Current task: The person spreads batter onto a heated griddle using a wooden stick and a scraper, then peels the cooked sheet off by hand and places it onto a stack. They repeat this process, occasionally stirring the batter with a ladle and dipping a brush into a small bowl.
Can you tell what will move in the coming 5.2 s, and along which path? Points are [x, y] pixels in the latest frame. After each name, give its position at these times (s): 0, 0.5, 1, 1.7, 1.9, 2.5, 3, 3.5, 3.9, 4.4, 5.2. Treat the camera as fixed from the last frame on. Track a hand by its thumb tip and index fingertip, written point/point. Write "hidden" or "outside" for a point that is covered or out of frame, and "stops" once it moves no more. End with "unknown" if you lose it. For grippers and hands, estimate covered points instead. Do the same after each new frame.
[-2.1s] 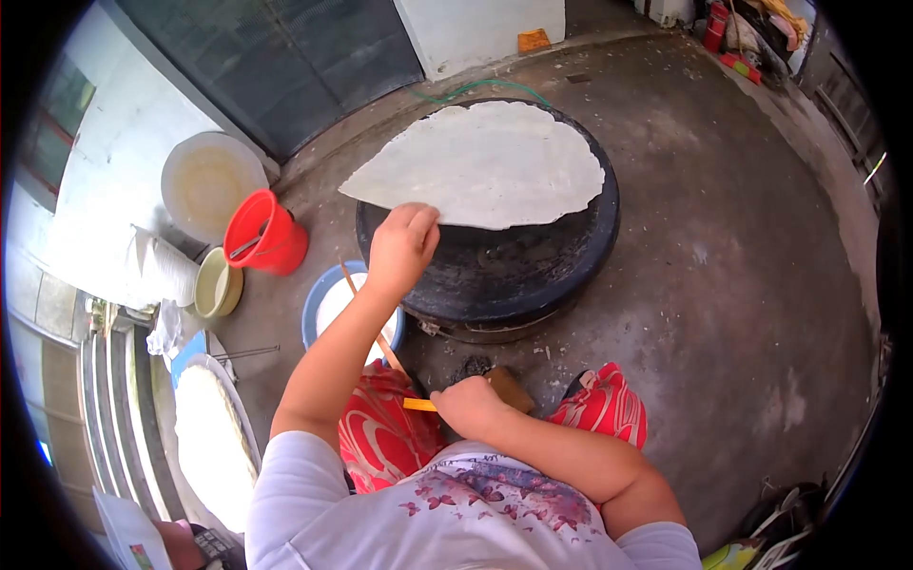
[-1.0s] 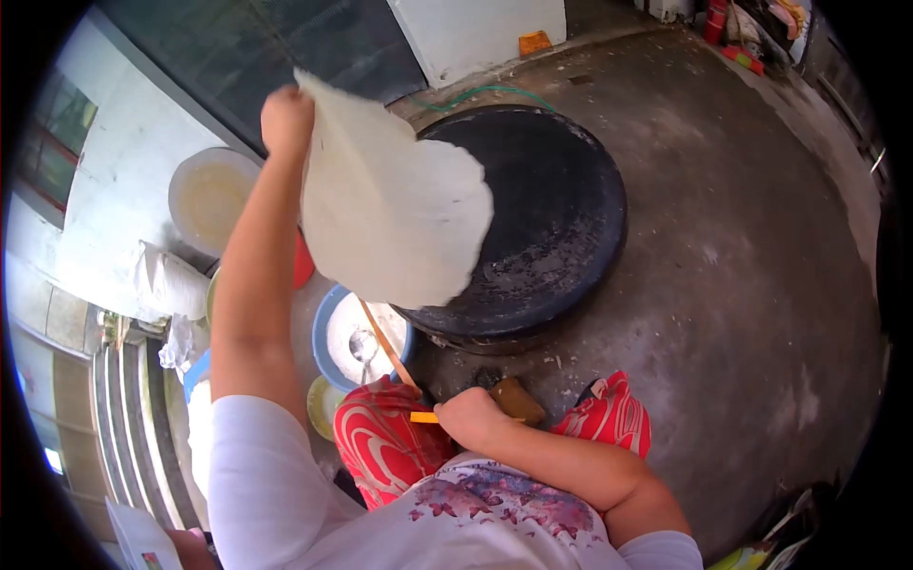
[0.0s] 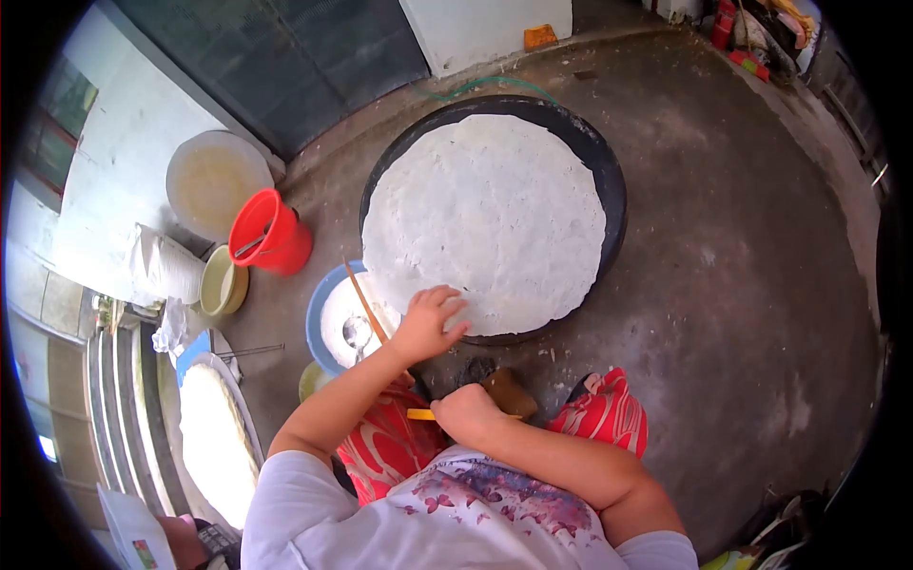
thin round cooked sheet: [485, 222] [485, 224] [484, 224] [483, 225] [482, 225] [470, 232] [422, 267] [158, 368] [227, 440] [235, 440] [225, 449]
yellow scraper with metal edge: [422, 415] [424, 416] [425, 417] [421, 402] [432, 402] [535, 396] [527, 389] [231, 403] [277, 423] [298, 346] [306, 380]
left hand: [464, 325]/[465, 303] [430, 340]/[436, 282] [423, 329]/[447, 286] [416, 329]/[438, 285] [413, 324]/[432, 284] [398, 316]/[400, 308] [280, 301]/[282, 295] [117, 448]/[106, 435] [242, 526]/[233, 516] [243, 526]/[238, 518] [238, 495]/[218, 479]
right hand: [447, 415]/[449, 412] [446, 417]/[448, 415] [448, 418]/[450, 415] [447, 412]/[447, 407] [456, 401]/[457, 393] [559, 358]/[581, 325] [536, 335]/[526, 320] [174, 379]/[166, 374] [225, 401]/[211, 386] [262, 344]/[269, 335] [279, 385]/[280, 391]

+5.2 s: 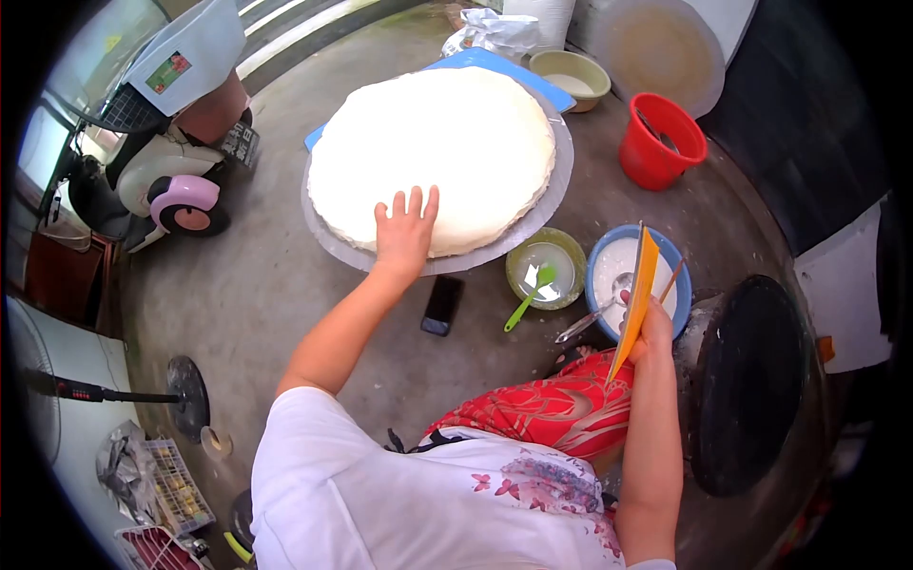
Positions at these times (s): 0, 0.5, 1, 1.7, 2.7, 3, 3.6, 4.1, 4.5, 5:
yellow scraper with metal edge: [636, 302] [578, 241] [509, 172] stops
long wooden spreading stick: [669, 285] [669, 285] [669, 285] [660, 301] [663, 348] [609, 313] [606, 297] [587, 297] [639, 336] [706, 370]
green brush: [529, 298] [529, 298] [529, 298] [554, 284] [538, 293] [542, 279] [542, 272] [550, 286] stops
metal batter ladle: [599, 311] [599, 311] [599, 311] [599, 311] [599, 311] [599, 311] [599, 311] [599, 311] [599, 311] [703, 302]
left hand: [417, 225]/[433, 190] [549, 295]/[552, 281] [480, 185]/[484, 190] [549, 320]/[544, 311] [571, 314]/[570, 311] [524, 307]/[524, 295] [522, 293]/[516, 296] [526, 310]/[522, 312] [566, 318]/[560, 309] [618, 316]/[615, 322]
right hand: [645, 287]/[633, 286] [606, 263]/[596, 245] [662, 329]/[660, 325] [644, 366]/[645, 365] [679, 415]/[687, 400] [646, 339]/[643, 325] [636, 328]/[636, 321] [621, 324]/[619, 314] [664, 392]/[672, 374] [692, 450]/[696, 444]

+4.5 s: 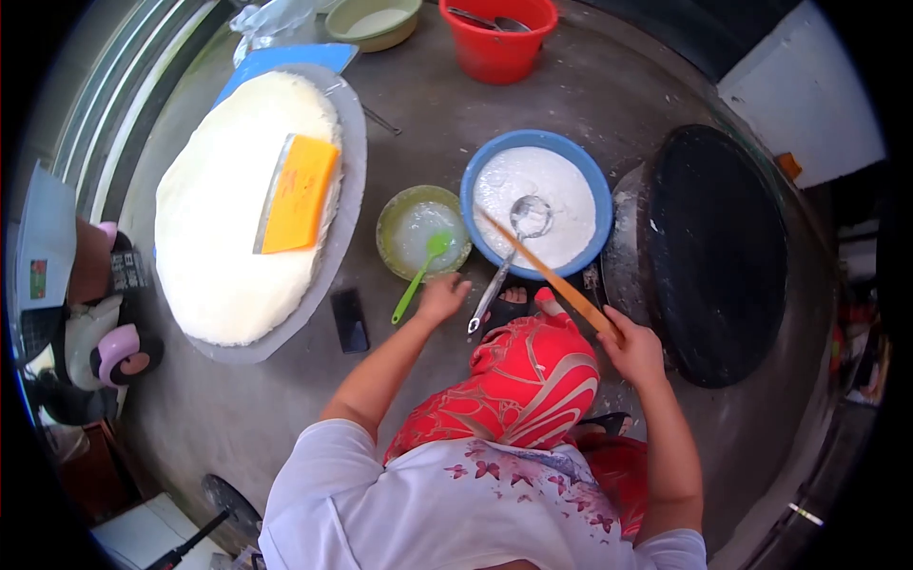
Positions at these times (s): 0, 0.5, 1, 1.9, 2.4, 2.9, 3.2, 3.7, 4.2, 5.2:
long wooden spreading stick: [551, 276] [665, 290] [677, 294] [683, 292] [679, 288] [678, 285] [686, 277] [717, 273] [764, 291] [745, 262]
metal batter ladle: [508, 261] [533, 224] [528, 241] [523, 258] [540, 212] [524, 249] [538, 254] [576, 188] [701, 186] [701, 174]
left hand: [464, 283]/[457, 274] [511, 268]/[514, 273] [502, 268]/[499, 263] [512, 270]/[510, 275] [521, 257]/[512, 249] [509, 269]/[503, 269] [519, 272]/[534, 277] [554, 243]/[565, 240] [698, 225]/[700, 213] [705, 195]/[706, 192]
right hand: [603, 339]/[607, 312] [666, 392]/[670, 380] [671, 392]/[676, 385] [675, 394]/[680, 386] [671, 395]/[676, 386] [671, 390]/[676, 381] [673, 385]/[677, 379] [699, 392]/[701, 378] [742, 385]/[757, 361] [735, 345]/[746, 319]

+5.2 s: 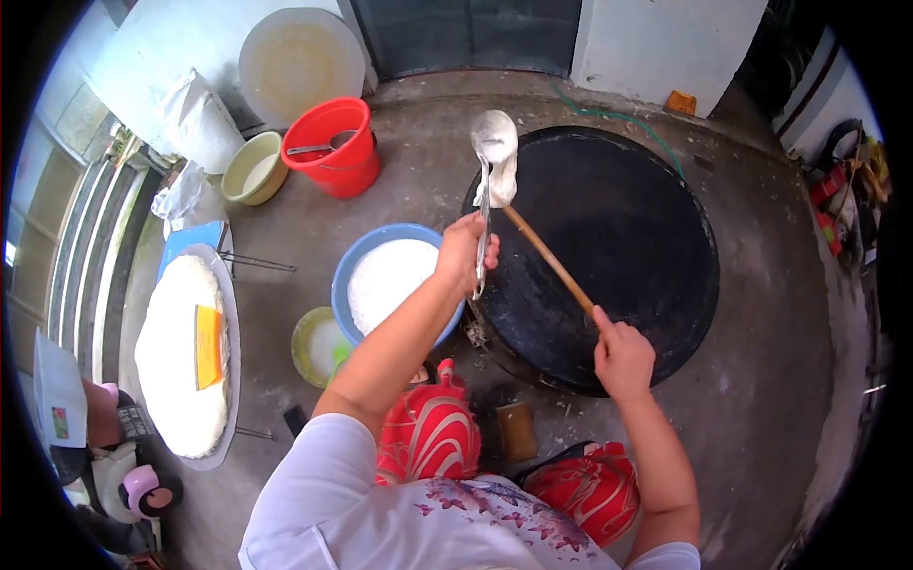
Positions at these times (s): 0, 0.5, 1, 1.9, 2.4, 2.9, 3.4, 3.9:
long wooden spreading stick: [549, 258] [533, 230] [552, 208] [522, 198] [609, 197] [564, 208] [641, 193] [628, 213]
metal batter ladle: [485, 197] [467, 176] [392, 280] [385, 320] [386, 320] [383, 322] [386, 322] hidden
left hand: [482, 219]/[491, 213] [451, 198]/[482, 186] [379, 310]/[399, 300] [378, 342]/[390, 334] stops
right hand: [604, 342]/[601, 310] [569, 299]/[572, 266] [591, 281]/[591, 252] [563, 266]/[563, 239] [620, 255]/[627, 231] [583, 283]/[589, 254] [637, 254]/[654, 230] [619, 275]/[641, 245]

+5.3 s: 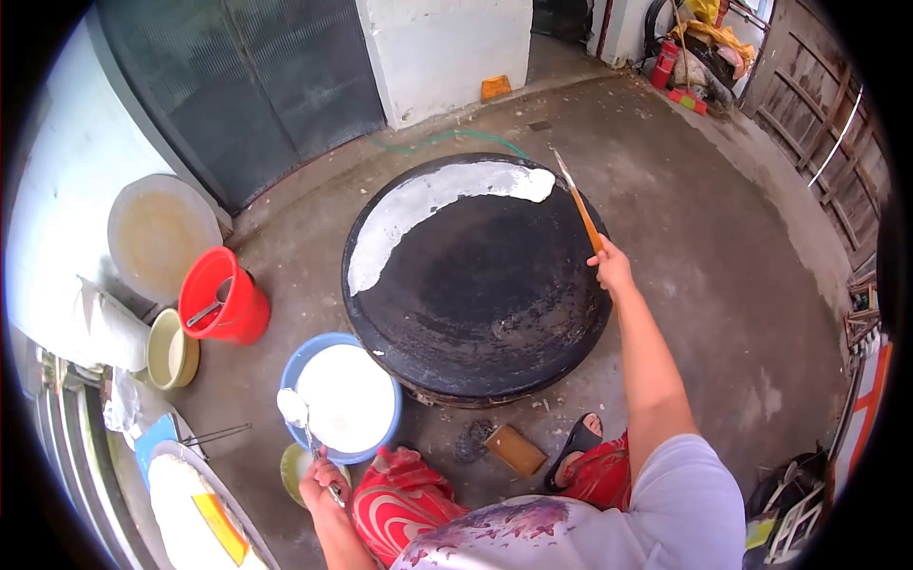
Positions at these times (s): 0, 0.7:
long wooden spreading stick: [579, 204] [543, 227]
left hand: [314, 460]/[319, 447] [330, 456]/[341, 444]
right hand: [601, 253]/[598, 236] [565, 252]/[556, 246]

